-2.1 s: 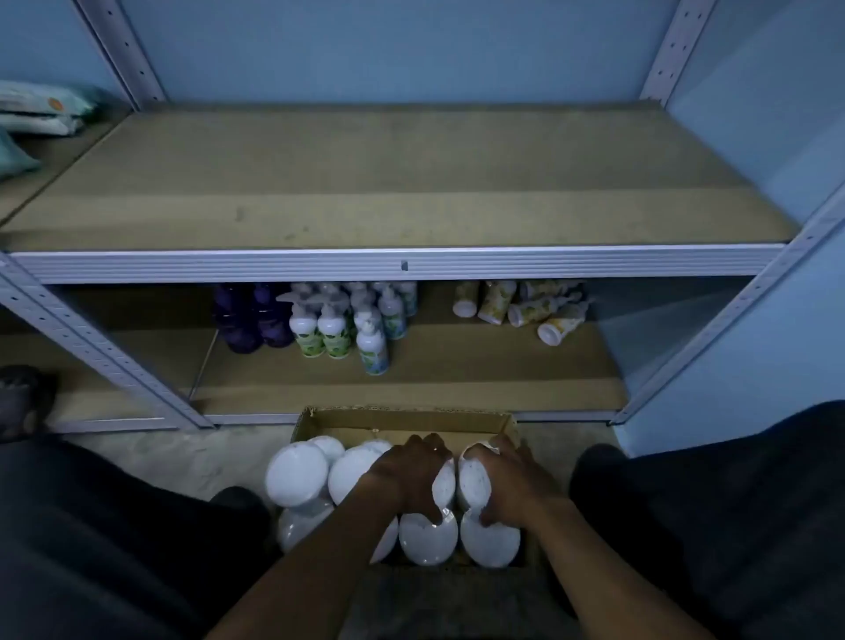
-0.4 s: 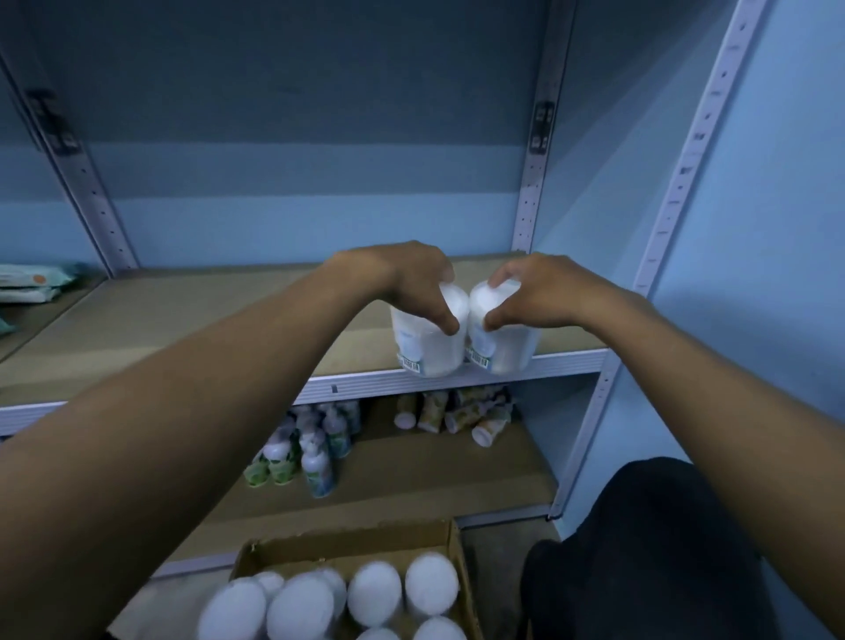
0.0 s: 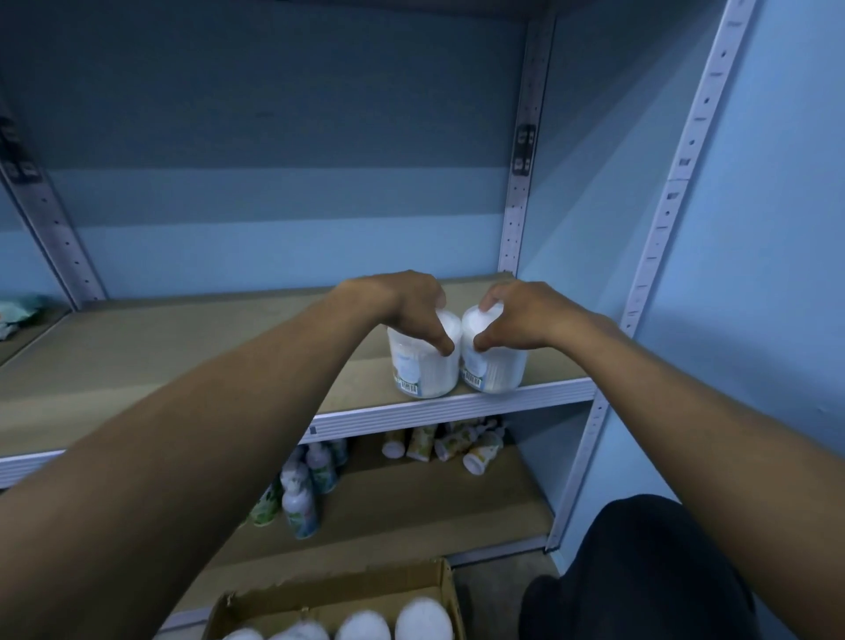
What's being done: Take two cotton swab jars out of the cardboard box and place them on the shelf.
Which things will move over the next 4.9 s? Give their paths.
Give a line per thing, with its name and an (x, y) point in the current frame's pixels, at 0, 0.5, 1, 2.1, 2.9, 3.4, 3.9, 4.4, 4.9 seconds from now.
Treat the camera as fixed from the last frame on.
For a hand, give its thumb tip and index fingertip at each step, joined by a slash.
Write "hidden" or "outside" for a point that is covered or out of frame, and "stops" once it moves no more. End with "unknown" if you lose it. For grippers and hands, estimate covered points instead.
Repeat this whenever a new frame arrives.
white cotton swab jar: (424, 359) (423, 366) (425, 366) (450, 310) (458, 281) (461, 273) (464, 270) (463, 253) (454, 267)
white cotton swab jar: (494, 355) (489, 363) (482, 363) (494, 303) (497, 276) (495, 269) (493, 267) (492, 252) (495, 264)
left hand: (454, 348)/(440, 307) (451, 350)/(440, 309) (437, 356)/(442, 325) (460, 295)/(459, 276) (470, 268)/(466, 253) (468, 257)/(465, 248) (460, 258)/(462, 246) (462, 257)/(457, 224) (436, 307)/(435, 286)
right hand: (472, 346)/(479, 310) (472, 355)/(476, 323) (502, 343)/(476, 320) (501, 289)/(485, 270) (497, 266)/(485, 254) (497, 256)/(486, 245) (494, 257)/(486, 243) (491, 259)/(488, 231) (465, 306)/(466, 278)

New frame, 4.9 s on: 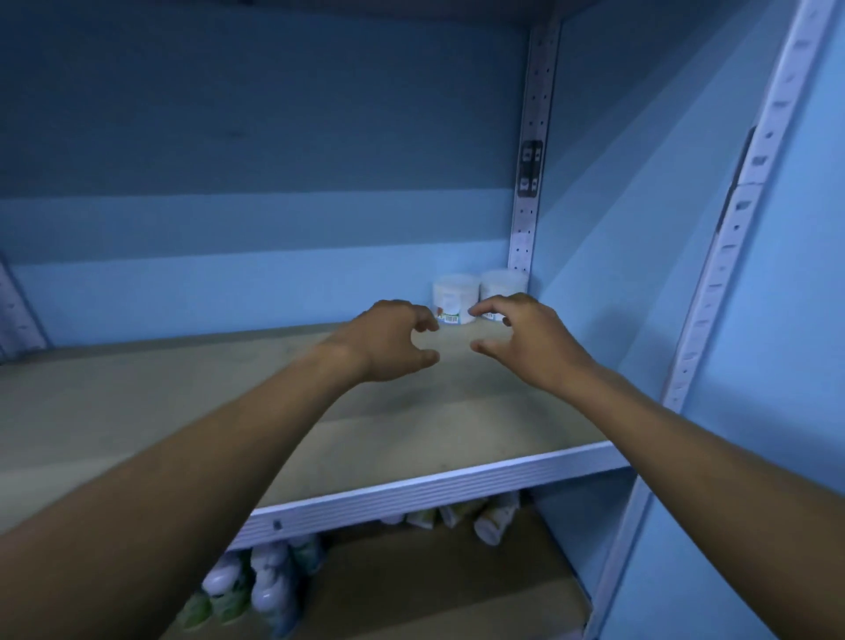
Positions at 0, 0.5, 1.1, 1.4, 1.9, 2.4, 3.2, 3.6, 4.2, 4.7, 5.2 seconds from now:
white cotton swab jar: hidden outside outside outside outside outside outside outside (223, 482) (299, 432) (297, 440)
white cotton swab jar: hidden outside outside outside outside outside outside outside (329, 444) (384, 421) (388, 427)
left hand: (437, 353)/(435, 325) (360, 490)/(358, 462) outside outside outside outside outside outside/(75, 636) (242, 484)/(260, 403) (315, 424)/(322, 368) (315, 437)/(325, 379)
right hand: (473, 349)/(473, 315) (408, 485)/(402, 434) outside outside outside outside outside outside/(170, 587) (312, 452)/(317, 399) (375, 418)/(370, 384) (380, 432)/(377, 378)

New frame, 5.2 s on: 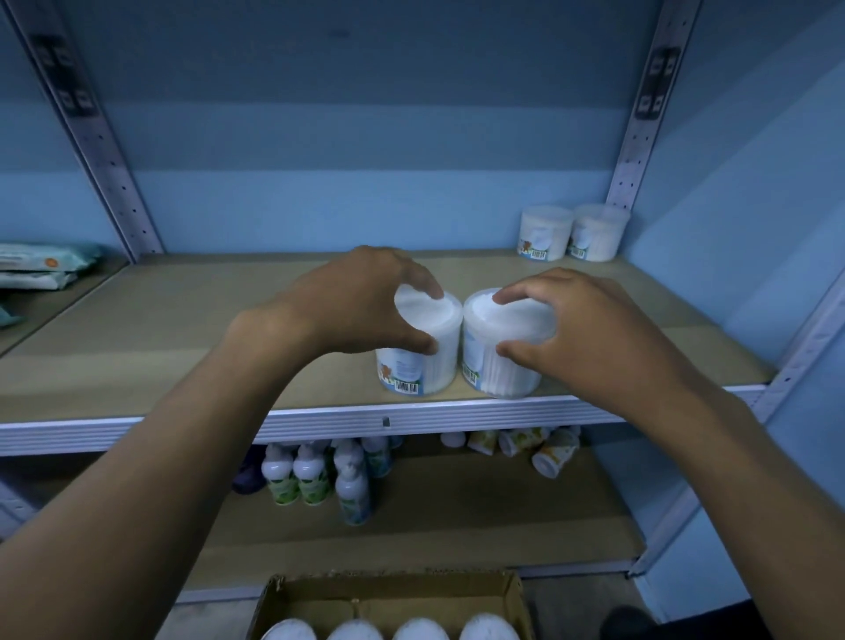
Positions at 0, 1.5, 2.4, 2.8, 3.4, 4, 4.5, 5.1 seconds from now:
white cotton swab jar: (420, 344) (441, 276) (447, 246) (447, 243) stops
white cotton swab jar: (504, 343) (494, 273) (493, 243) stops
left hand: (436, 344)/(442, 292) (455, 262)/(458, 239) (460, 232)/(461, 212) (460, 229)/(461, 208) (461, 265)/(453, 236) (462, 346)/(463, 297) (472, 484)/(476, 421) (447, 601)/(441, 536)
right hand: (499, 346)/(496, 295) (515, 255)/(486, 238) (508, 226)/(487, 214) (506, 226)/(486, 212) (493, 253)/(488, 213) (508, 342)/(497, 286) (512, 480)/(495, 418) (497, 618)/(487, 551)

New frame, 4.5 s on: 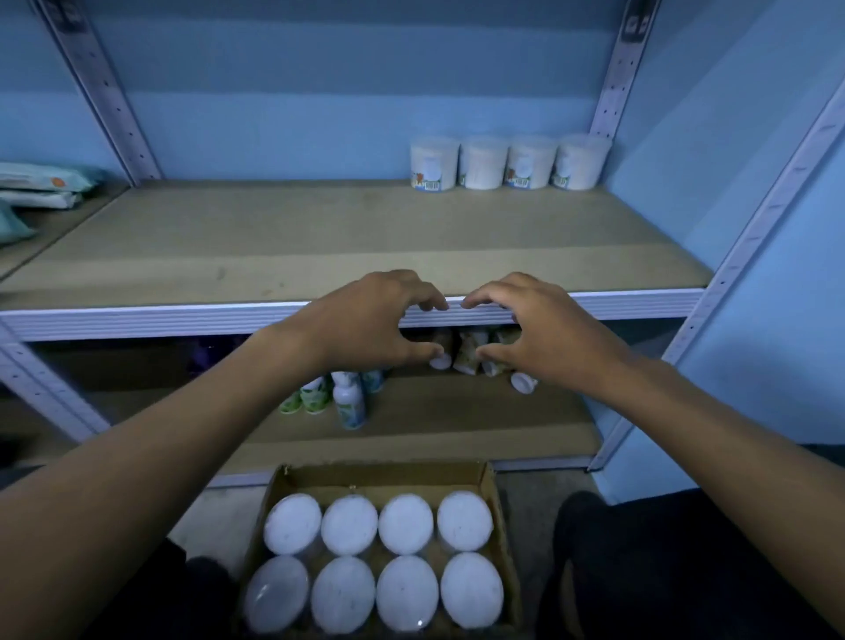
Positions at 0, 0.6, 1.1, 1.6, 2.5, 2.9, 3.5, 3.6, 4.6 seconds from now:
white cotton swab jar: (405, 524) (405, 524) (405, 524) (415, 521) (418, 520) (409, 502) (387, 424) (386, 405) (339, 241)
white cotton swab jar: (465, 520) (465, 520) (465, 520) (455, 520) (457, 520) (455, 490) (456, 401) (458, 382) (424, 247)
left hand: (439, 350)/(446, 306) (423, 459)/(421, 418) (420, 518)/(414, 467) (432, 546)/(423, 490) (431, 542)/(419, 491) (430, 516)/(415, 468) (422, 430)/(409, 396) (418, 405)/(407, 369) (376, 220)/(368, 180)
right hand: (474, 351)/(462, 304) (465, 476)/(460, 431) (454, 522)/(450, 470) (441, 544)/(443, 488) (446, 541)/(449, 491) (446, 509)/(447, 453) (444, 429)/(439, 354) (445, 406)/(438, 336) (392, 229)/(397, 190)

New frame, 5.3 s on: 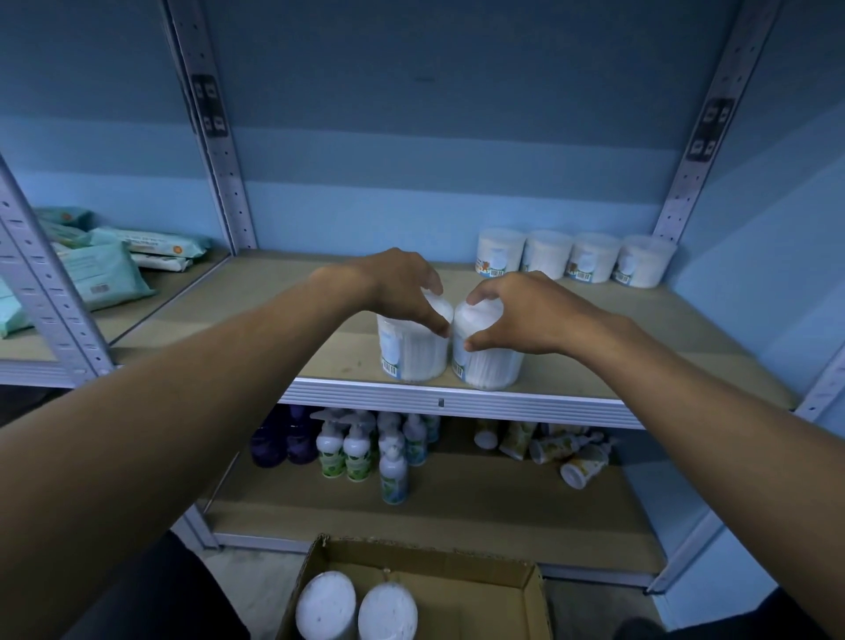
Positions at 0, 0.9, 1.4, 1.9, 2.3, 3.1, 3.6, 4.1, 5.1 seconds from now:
white cotton swab jar: (413, 340) (415, 336) (411, 316) (406, 293) (404, 279) (408, 260) (409, 255) stops
white cotton swab jar: (486, 346) (480, 341) (470, 319) (459, 295) (453, 280) (451, 261) (451, 256) stops
left hand: (453, 327)/(443, 288) (427, 332)/(438, 297) (420, 312)/(429, 279) (418, 284)/(423, 256) (413, 272)/(418, 249) (416, 252)/(420, 231) (418, 244)/(422, 225) (418, 242)/(422, 223) (408, 268)/(410, 239)
right hand: (462, 346)/(469, 298) (491, 329)/(465, 300) (477, 309)/(456, 285) (464, 286)/(447, 264) (456, 272)/(444, 251) (450, 256)/(442, 237) (452, 245)/(444, 229) (455, 241)/(445, 224) (451, 277)/(452, 250)

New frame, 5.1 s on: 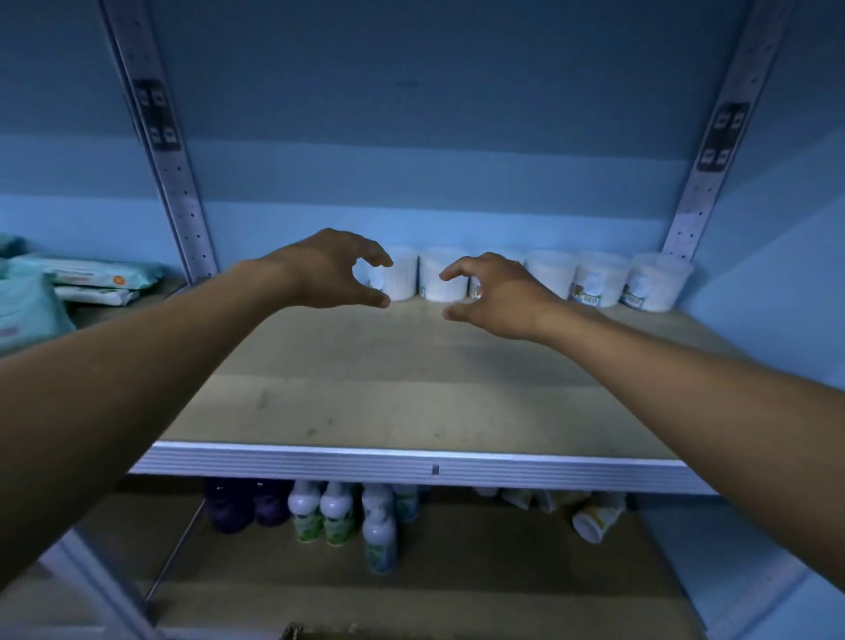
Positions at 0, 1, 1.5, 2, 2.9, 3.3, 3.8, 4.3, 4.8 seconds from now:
white cotton swab jar: hidden outside outside outside outside outside outside outside (553, 451)
white cotton swab jar: hidden outside outside outside outside outside outside outside (695, 459)
left hand: (390, 299)/(392, 263) outside/(461, 567) outside outside outside outside outside outside/(516, 580) (587, 429)/(554, 388)
right hand: (443, 308)/(443, 275) (500, 631)/(488, 571) outside outside outside outside outside outside/(555, 554) (633, 432)/(599, 371)

